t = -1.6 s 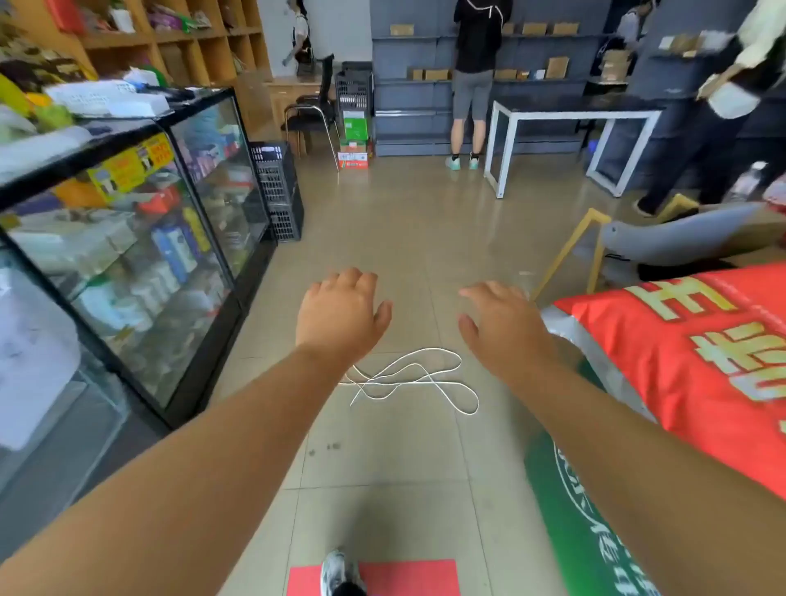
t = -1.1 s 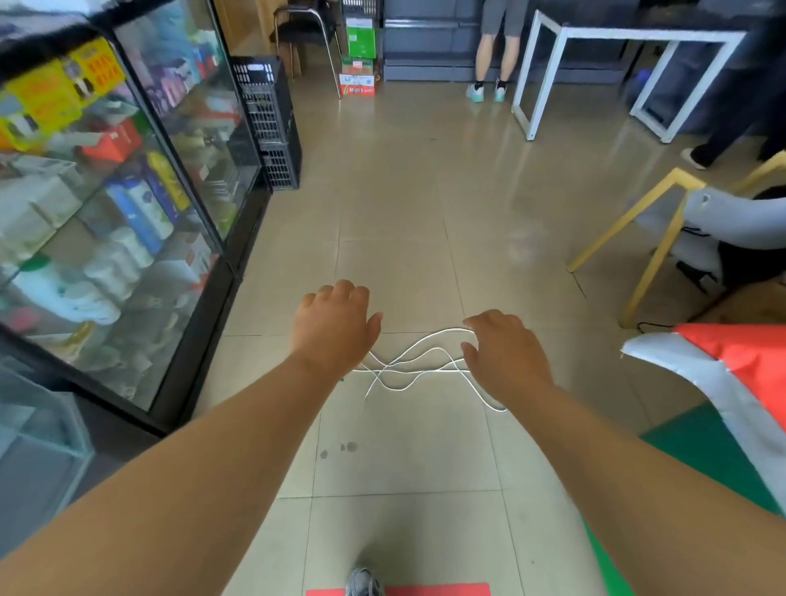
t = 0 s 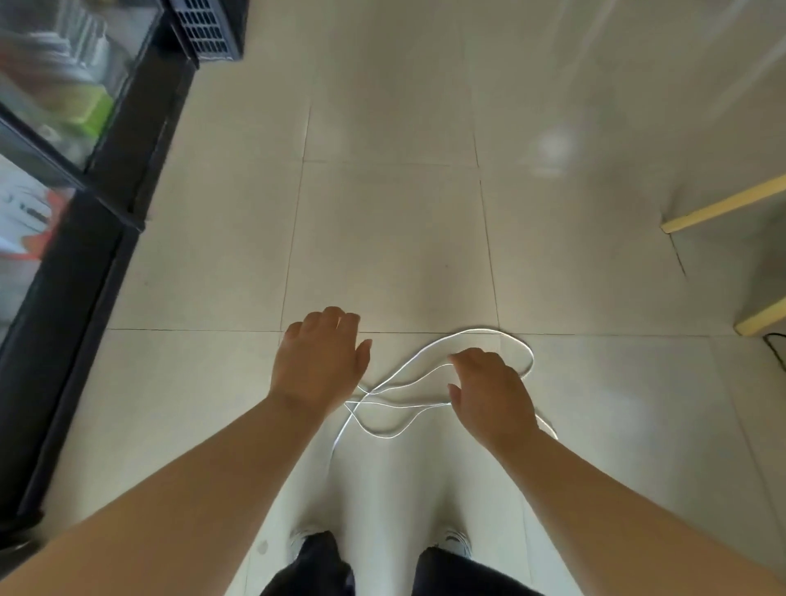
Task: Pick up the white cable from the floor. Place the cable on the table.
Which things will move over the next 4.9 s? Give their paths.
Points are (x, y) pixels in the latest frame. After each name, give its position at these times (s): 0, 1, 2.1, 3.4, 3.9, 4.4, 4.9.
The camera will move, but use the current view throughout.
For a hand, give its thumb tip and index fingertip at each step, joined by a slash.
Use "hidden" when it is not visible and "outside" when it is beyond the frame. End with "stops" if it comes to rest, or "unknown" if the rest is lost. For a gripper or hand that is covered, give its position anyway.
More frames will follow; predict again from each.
white cable with green connector: (424, 396) (424, 396) (411, 355) outside outside outside outside
left hand: (363, 339)/(351, 317) (350, 349)/(345, 335) (341, 334)/(337, 318) unknown
right hand: (451, 379)/(449, 359) (414, 382)/(401, 358) (428, 360)/(427, 349) unknown

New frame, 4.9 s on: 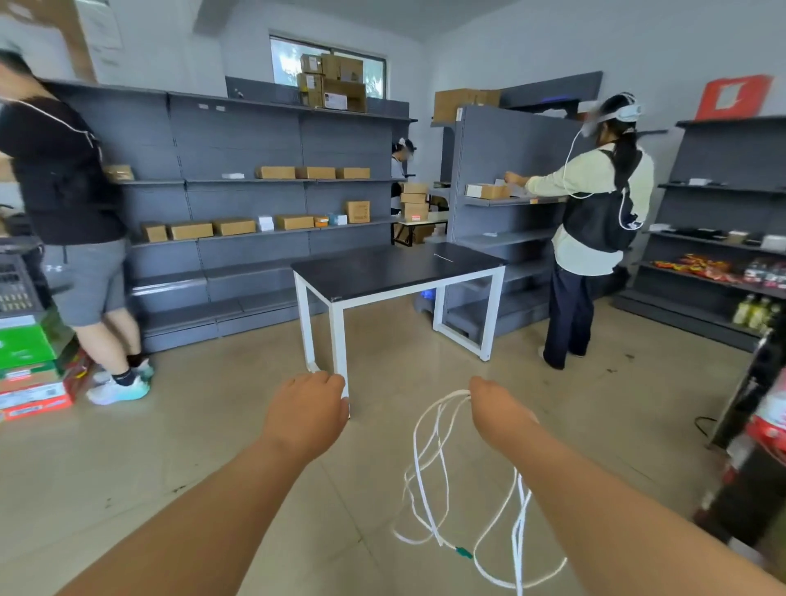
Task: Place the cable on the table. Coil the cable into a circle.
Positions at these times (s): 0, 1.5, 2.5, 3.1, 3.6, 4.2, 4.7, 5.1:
white cable with green connector: (464, 485) (446, 269) (400, 204) (382, 247) (390, 266) (387, 256) stops
left hand: (345, 391)/(340, 383) (400, 235)/(395, 235) (368, 184)/(362, 181) (358, 213)/(353, 213) (361, 232)/(356, 233) (349, 242)/(344, 243) (337, 245)/(332, 246) (335, 243)/(331, 244)
right hand: (490, 407)/(475, 402) (458, 246)/(454, 243) (401, 176)/(399, 178) (398, 230)/(397, 234) (414, 253)/(416, 256) (370, 256)/(366, 257) (356, 262)/(352, 264) (356, 263)/(352, 266)

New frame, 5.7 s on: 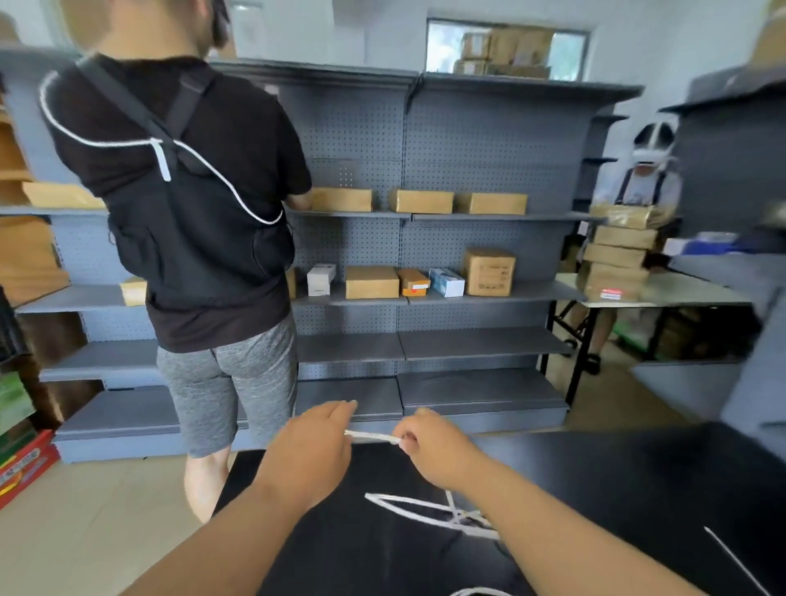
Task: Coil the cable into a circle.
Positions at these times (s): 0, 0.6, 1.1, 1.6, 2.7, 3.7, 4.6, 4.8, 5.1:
white cable with green connector: (436, 504) (571, 444) (628, 408) (587, 388) (540, 364) (534, 369) (556, 402) (569, 404) (575, 408)
left hand: (348, 424)/(355, 388) (492, 338)/(493, 342) (615, 446)/(616, 455) (592, 287)/(598, 300) (489, 339)/(511, 340) (512, 287)/(527, 291) (556, 310)/(548, 333) (565, 305)/(571, 327) (576, 301)/(575, 325)
right hand: (405, 433)/(395, 444) (543, 352)/(533, 355) (658, 302)/(650, 297) (683, 334)/(664, 333) (654, 274)/(634, 282) (596, 334)/(584, 328) (577, 309)/(558, 313) (588, 303)/(565, 308) (595, 300)/(580, 308)

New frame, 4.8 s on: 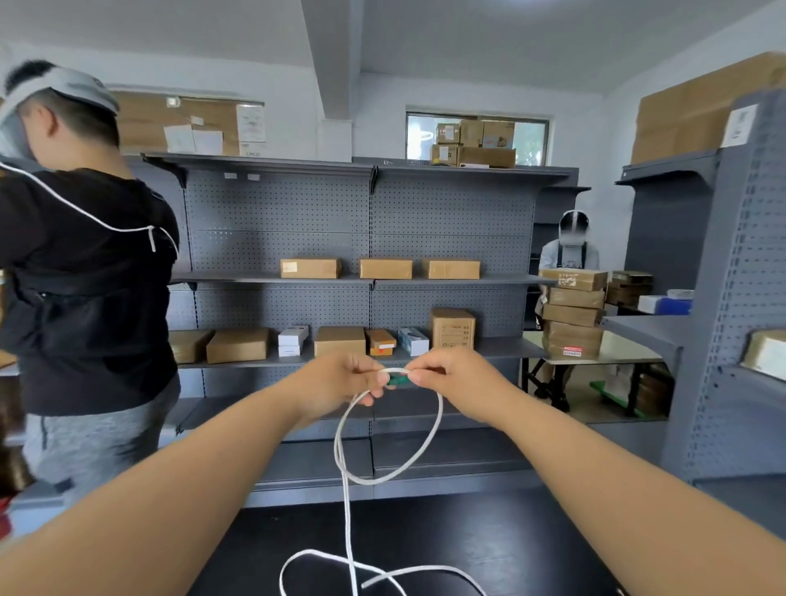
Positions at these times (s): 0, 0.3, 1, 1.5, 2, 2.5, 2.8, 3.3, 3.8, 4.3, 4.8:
white cable with green connector: (381, 455) (387, 458) (429, 434) (446, 434) (422, 455) (405, 451) (408, 430) (407, 421) (397, 436) (408, 454) (430, 433)
left hand: (390, 372)/(391, 390) (399, 369)/(396, 388) (409, 422)/(407, 423) (405, 374)/(408, 381) (410, 367)/(400, 371) (401, 377)/(396, 381) (395, 391)/(394, 393) (397, 378)/(397, 381) (398, 370)/(401, 373) (404, 390)/(403, 394) (400, 410)/(399, 412)
right hand: (407, 370)/(396, 374) (412, 368)/(408, 374) (479, 347)/(475, 359) (507, 379)/(496, 387) (449, 393)/(444, 376) (416, 376)/(431, 394) (431, 352)/(445, 376) (467, 365)/(457, 373) (436, 379)/(435, 375) (428, 378)/(450, 395) (466, 359)/(478, 381)

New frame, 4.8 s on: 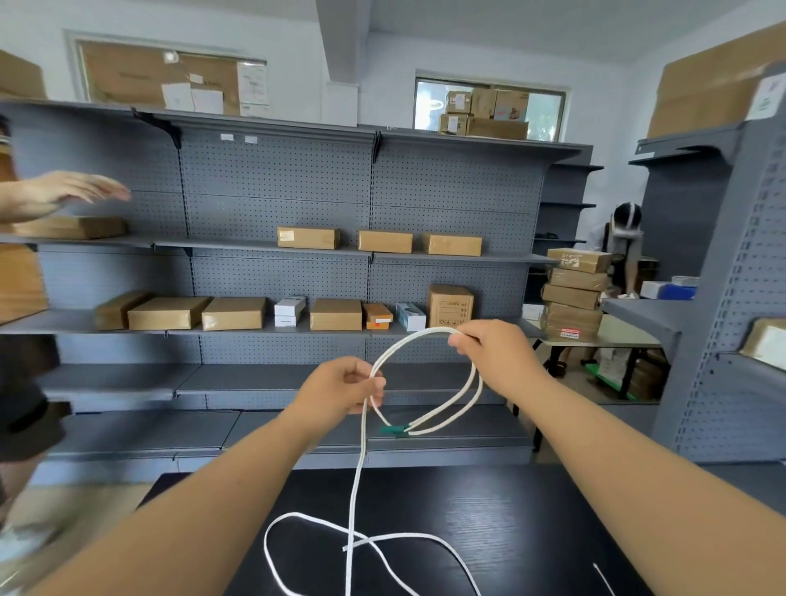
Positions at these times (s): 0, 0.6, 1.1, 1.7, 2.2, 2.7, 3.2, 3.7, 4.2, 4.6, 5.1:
white cable with green connector: (411, 406) (398, 401) (404, 410) (414, 395) (396, 405) (391, 407) (394, 400) (394, 409) (389, 412) (392, 412) (380, 410)
left hand: (382, 382)/(381, 383) (382, 340)/(373, 347) (369, 341)/(385, 372) (388, 384)/(388, 379) (374, 355)/(377, 349) (369, 351)/(376, 348) (374, 349)/(379, 339) (373, 344)/(373, 340) (371, 345)/(364, 348) (371, 361)/(373, 352) (375, 343)/(380, 346)
right hand: (453, 332)/(464, 355) (438, 347)/(442, 364) (437, 339)/(441, 358) (460, 332)/(452, 346) (440, 348)/(435, 358) (430, 331)/(422, 341) (435, 331)/(427, 340) (429, 338)/(424, 348) (425, 339)/(417, 350) (435, 340)/(427, 348) (413, 337)/(411, 316)

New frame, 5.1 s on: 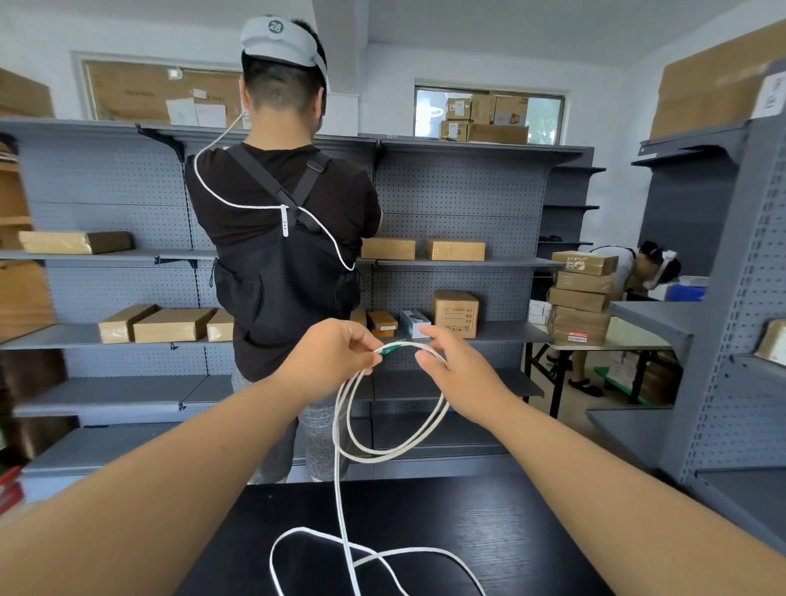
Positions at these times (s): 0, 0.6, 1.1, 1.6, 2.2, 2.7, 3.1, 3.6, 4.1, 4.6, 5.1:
white cable with green connector: (386, 424) (397, 431) (428, 420) (422, 414) (416, 430) (422, 429) (437, 429) (424, 420) (433, 440) (431, 418) (412, 439)
left hand: (379, 354)/(384, 358) (396, 366)/(401, 369) (406, 399)/(408, 400) (383, 370)/(390, 374) (391, 360)/(392, 371) (391, 373)/(392, 379) (403, 398)/(407, 397) (390, 359)/(399, 359) (407, 364)/(409, 375) (410, 372)/(412, 376) (406, 371)/(411, 376)
right hand: (417, 347)/(415, 326) (420, 360)/(423, 363) (463, 344)/(466, 356) (475, 358)/(466, 372) (438, 368)/(436, 341) (457, 373)/(447, 377) (471, 363)/(471, 373) (455, 361)/(445, 363) (434, 357)/(436, 362) (476, 342)/(461, 354) (444, 360)/(440, 368)

